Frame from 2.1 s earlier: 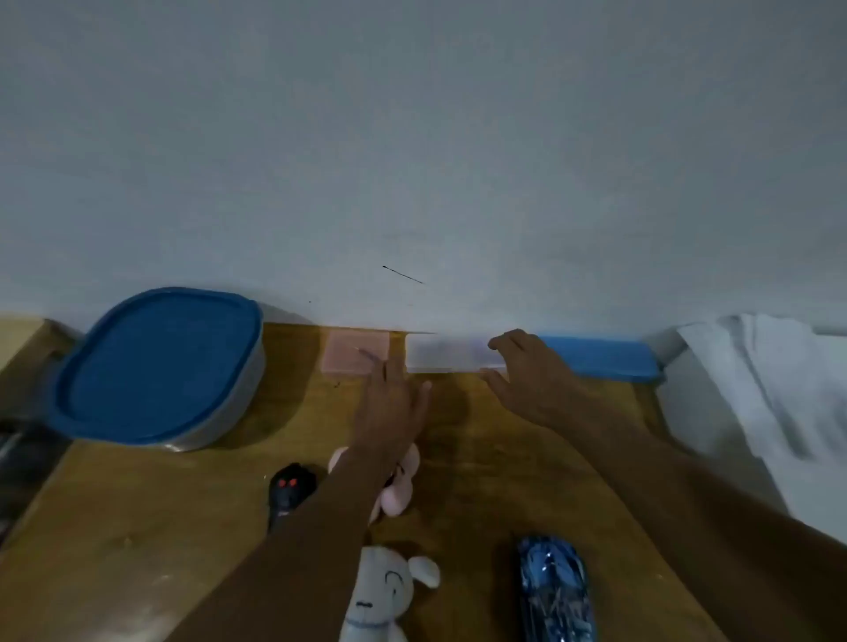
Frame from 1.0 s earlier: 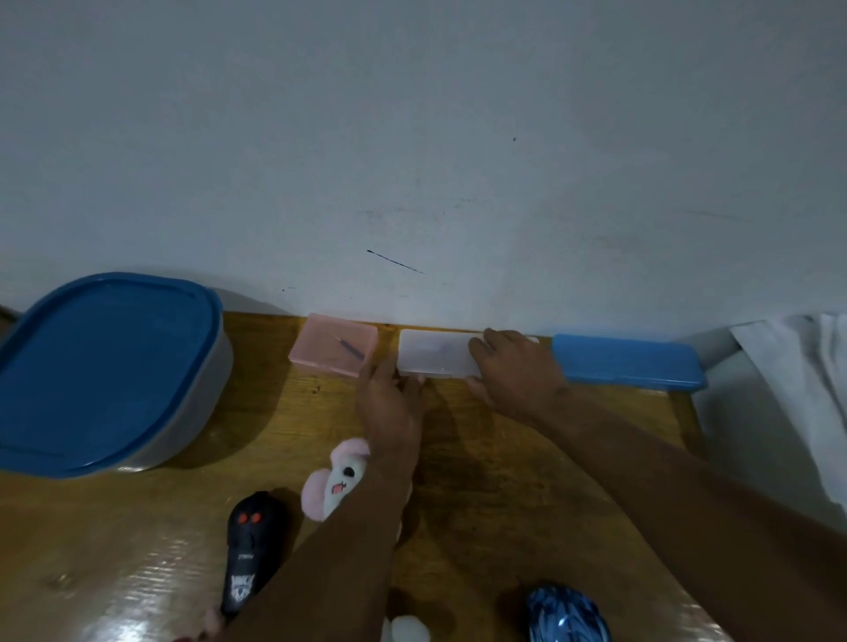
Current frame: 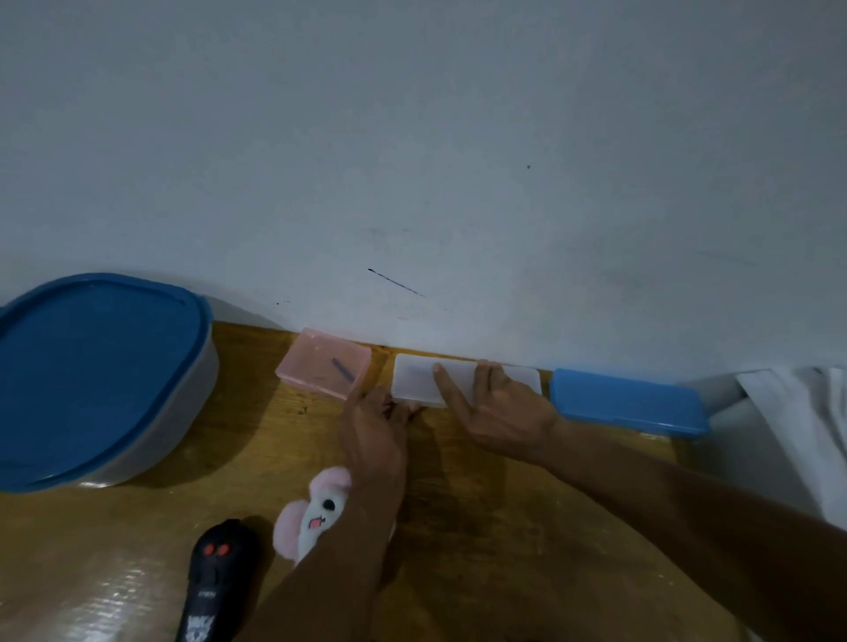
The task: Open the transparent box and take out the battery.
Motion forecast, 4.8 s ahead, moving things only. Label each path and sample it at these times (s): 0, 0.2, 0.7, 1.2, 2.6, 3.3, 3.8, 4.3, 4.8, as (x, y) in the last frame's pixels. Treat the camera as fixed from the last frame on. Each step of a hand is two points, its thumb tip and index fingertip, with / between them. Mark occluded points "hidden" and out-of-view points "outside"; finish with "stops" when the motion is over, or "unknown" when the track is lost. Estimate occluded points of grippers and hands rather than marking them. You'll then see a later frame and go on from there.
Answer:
transparent plastic box: (466, 383) (465, 383) (459, 391) (464, 397) (471, 393) (470, 397) stops
bunch of blue batteries: hidden hidden (427, 379) (427, 379) hidden (448, 408) (453, 470) (452, 475) (469, 484)
left hand: (409, 396)/(400, 389) (408, 396)/(401, 388) (406, 391)/(400, 403) (388, 405)/(387, 409) (397, 409)/(404, 413) (389, 410)/(386, 413) unknown
right hand: (493, 418)/(458, 365) (485, 415)/(459, 363) (464, 385)/(471, 368) (484, 361)/(485, 345) (432, 401)/(439, 400) (429, 415)/(442, 402) (436, 489)/(446, 449) (435, 491)/(444, 439) (521, 378)/(533, 364)

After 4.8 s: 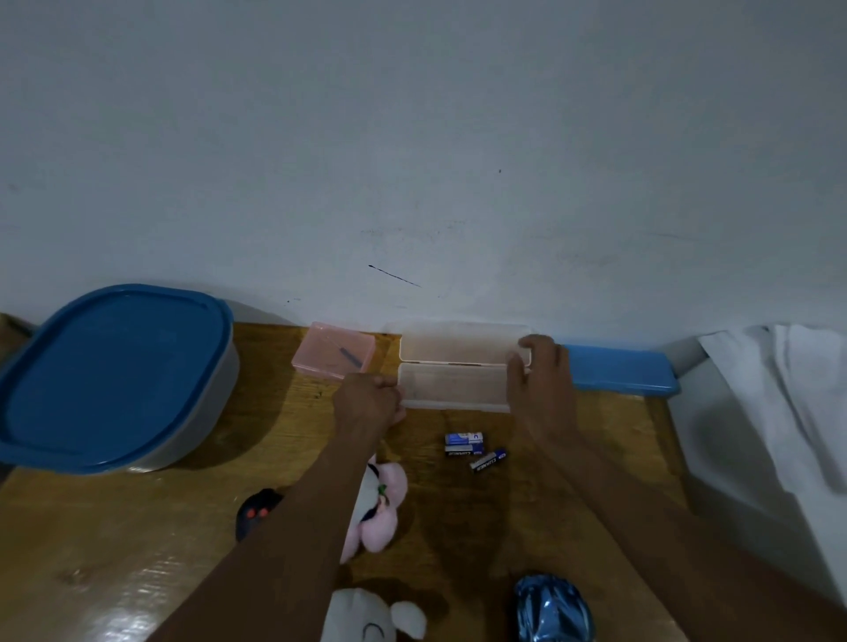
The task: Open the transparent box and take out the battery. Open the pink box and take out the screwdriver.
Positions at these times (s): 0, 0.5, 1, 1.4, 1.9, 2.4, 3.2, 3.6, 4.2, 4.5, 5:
small black screwdriver: (347, 355) (347, 355) (347, 355) (347, 355) (347, 355) (347, 355) (347, 355) (347, 355) (347, 355) (347, 355) (342, 375)
left hand: (400, 392)/(399, 382) (395, 385)/(402, 383) (407, 371)/(404, 382) (405, 367)/(401, 382) (300, 379)/(302, 368) (294, 377)/(300, 369) (310, 380)/(312, 367) (310, 381)/(311, 385) (310, 383)/(307, 380) (309, 385)/(305, 382) (303, 385)/(303, 384)
right hand: (510, 354)/(520, 341) (520, 350)/(523, 335) (515, 391)/(510, 375) (508, 391)/(504, 381) (442, 379)/(442, 355) (334, 369)/(336, 343) (346, 372)/(354, 354) (340, 362)/(345, 339) (352, 321)/(354, 311) (354, 341)/(351, 321) (343, 368)/(346, 369)

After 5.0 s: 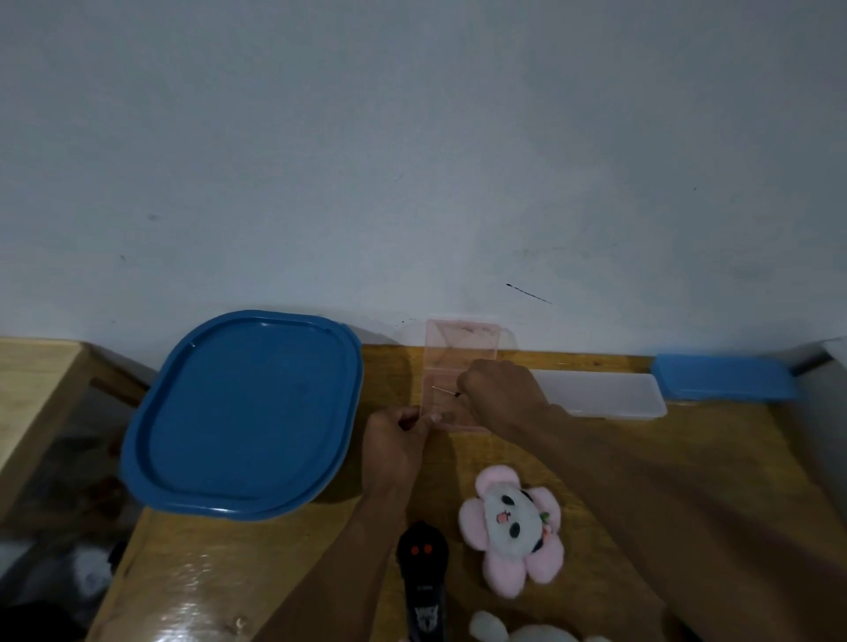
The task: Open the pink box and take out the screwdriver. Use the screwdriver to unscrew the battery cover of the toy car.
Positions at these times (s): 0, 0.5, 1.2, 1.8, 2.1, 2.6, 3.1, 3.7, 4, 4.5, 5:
small black screwdriver: (454, 393) (465, 384) (704, 454) outside outside outside outside outside outside outside outside
blue toy car: (721, 636) (721, 636) (721, 636) outside (676, 619) (677, 621) outside (694, 639) outside (815, 639) (813, 573)
left hand: (434, 409)/(428, 407) (429, 410)/(423, 407) (629, 481)/(599, 433) outside/(774, 627) outside/(727, 618) outside/(729, 633) outside outside/(762, 629) outside outside outside
right hand: (469, 388)/(468, 388) (465, 384)/(471, 379) (718, 476)/(703, 461) outside outside outside outside outside outside outside outside

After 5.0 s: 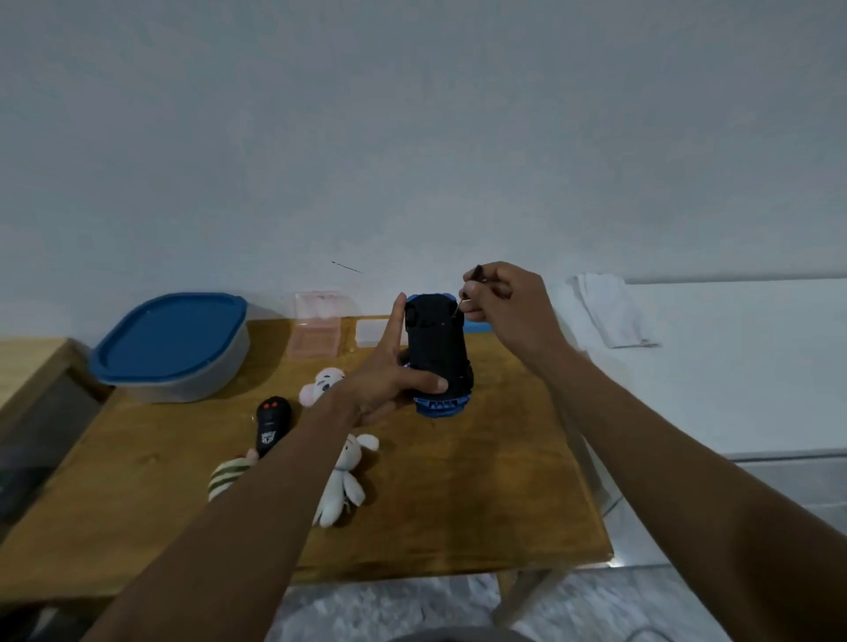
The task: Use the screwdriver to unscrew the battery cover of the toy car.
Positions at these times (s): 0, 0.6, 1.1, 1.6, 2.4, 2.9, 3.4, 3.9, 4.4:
small black screwdriver: (470, 286) (456, 291) (453, 288) (447, 282) (455, 283) (451, 276) (448, 275) (446, 276) (441, 271)
right hand: (475, 283)/(468, 282) (459, 290)/(451, 292) (456, 292)/(450, 280) (447, 277)/(441, 264) (454, 280)/(446, 263) (453, 274)/(442, 260) (449, 272)/(448, 260) (446, 271)/(445, 259) (447, 271)/(444, 251)

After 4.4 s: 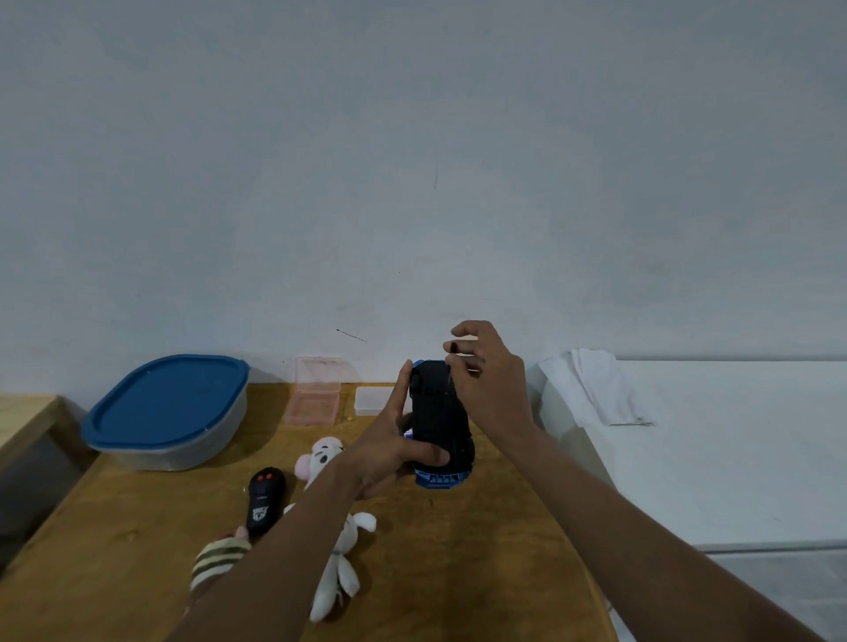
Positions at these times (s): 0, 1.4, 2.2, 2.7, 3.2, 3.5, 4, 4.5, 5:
small black screwdriver: (453, 357) (520, 438) (567, 577) (570, 583) (572, 603) stops
blue toy car: (441, 424) (469, 497) (507, 560) (504, 559) (499, 549) (476, 512) (436, 496) (427, 501) (440, 515)
black battery cover: (439, 417) (467, 492) (500, 557) (497, 556) (492, 546) (470, 508) (434, 489) (427, 490) (443, 489)
left hand: (443, 464)/(422, 366) (470, 539)/(450, 437) (512, 607)/(483, 498) (510, 609)/(480, 498) (506, 598)/(474, 489) (488, 555)/(457, 453) (442, 537)/(417, 438) (429, 543)/(409, 444) (441, 560)/(421, 455)
right hand: (456, 354)/(454, 335) (519, 429)/(520, 410) (569, 585)/(562, 576) (562, 584)/(565, 576) (563, 533)/(564, 526) (480, 481)/(476, 467) (435, 462)/(423, 449) (448, 472)/(419, 455) (468, 473)/(441, 463)

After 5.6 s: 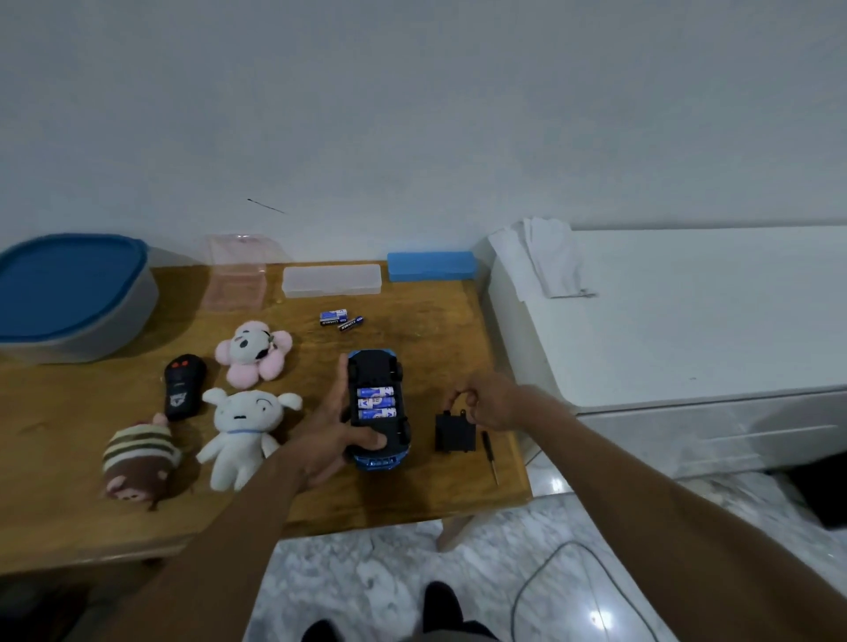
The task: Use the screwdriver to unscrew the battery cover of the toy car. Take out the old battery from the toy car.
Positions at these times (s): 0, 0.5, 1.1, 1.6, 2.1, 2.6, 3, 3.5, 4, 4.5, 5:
blue toy car: (377, 409) (383, 415) (373, 395) (355, 384) (355, 383) (358, 377) (360, 395) (366, 409) (363, 399) (354, 409) (352, 383)
black battery cover: (455, 432) (451, 457) stops
blue and white AA battery: (376, 392) (379, 398) (368, 376) (353, 367) (340, 360) (407, 362) hidden hidden hidden hidden hidden
blue and white AA battery: (376, 402) (381, 408) (371, 387) (354, 380) (353, 376) (357, 368) (356, 385) (367, 380) (402, 347) (378, 382) (393, 358)
blue and white AA battery: (377, 413) (383, 420) (373, 397) (356, 391) (355, 387) (358, 381) (360, 395) (368, 409) (364, 401) (356, 409) (353, 387)
left hand: (380, 449)/(354, 356) (388, 455)/(356, 365) (382, 435)/(352, 341) (364, 427)/(330, 329) (360, 423)/(332, 326) (359, 417)/(343, 321) (356, 431)/(357, 334) (360, 445)/(369, 347) (359, 436)/(365, 339) (346, 444)/(361, 347) (359, 422)/(334, 326)
right hand: (479, 412)/(453, 409) (473, 438)/(443, 412) (391, 366)/(388, 368) (377, 367)/(377, 366) (346, 348)/(359, 346) (386, 325)/(379, 329) (368, 374)/(340, 368) (361, 380)/(368, 376) (375, 339)/(369, 356) (355, 384)/(333, 390) (375, 365)/(364, 358)

